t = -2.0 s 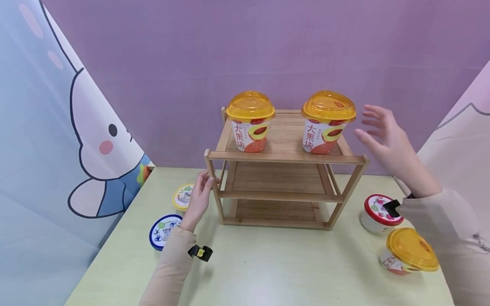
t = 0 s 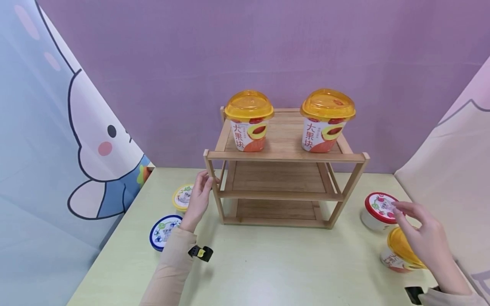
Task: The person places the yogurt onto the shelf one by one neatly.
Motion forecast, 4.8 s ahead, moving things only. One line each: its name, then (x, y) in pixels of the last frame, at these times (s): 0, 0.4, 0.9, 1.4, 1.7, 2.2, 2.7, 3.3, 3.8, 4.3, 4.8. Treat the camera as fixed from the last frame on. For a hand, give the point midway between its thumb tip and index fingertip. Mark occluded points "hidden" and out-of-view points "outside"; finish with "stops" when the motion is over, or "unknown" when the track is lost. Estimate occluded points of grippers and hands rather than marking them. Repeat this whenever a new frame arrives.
right hand: (394, 209) (404, 220) (416, 228) (408, 234) (404, 239) (403, 241) (402, 239) (401, 239) (401, 238) (413, 242) (410, 245)

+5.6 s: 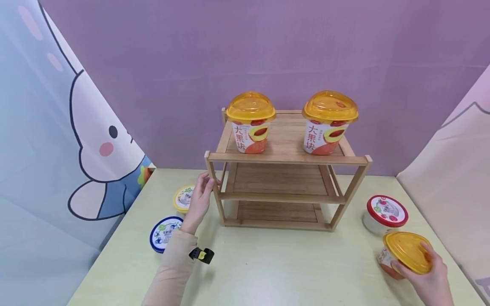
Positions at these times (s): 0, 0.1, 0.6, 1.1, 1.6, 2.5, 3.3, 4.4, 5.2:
peach yogurt cup with orange lid: (404, 254) (404, 254) (403, 249) (395, 239) (376, 229) (331, 209) (295, 194) (266, 187) (256, 180)
right hand: (411, 252) (412, 251) (405, 246) (396, 237) (378, 228) (332, 208) (295, 192) (265, 183) (254, 172)

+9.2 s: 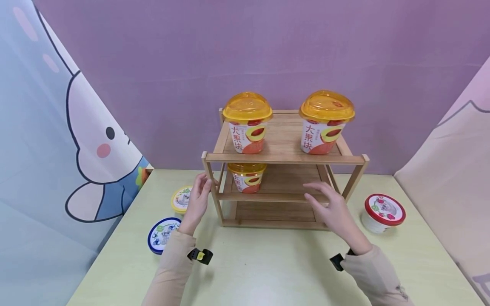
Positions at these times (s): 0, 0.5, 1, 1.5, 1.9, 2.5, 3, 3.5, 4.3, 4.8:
right hand: (305, 192) (338, 199) (363, 205) (379, 205) (387, 206) (382, 208) (382, 210) (381, 212) (375, 211) (374, 212)

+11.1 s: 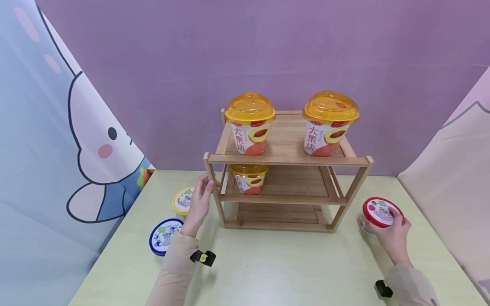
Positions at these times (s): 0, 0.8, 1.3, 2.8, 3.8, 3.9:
white yogurt tub with red lid: (380, 216) (385, 212) (391, 208) (359, 208) (324, 191) (322, 190)
right hand: (380, 216) (384, 210) (390, 206) (358, 208) (322, 190) (321, 187)

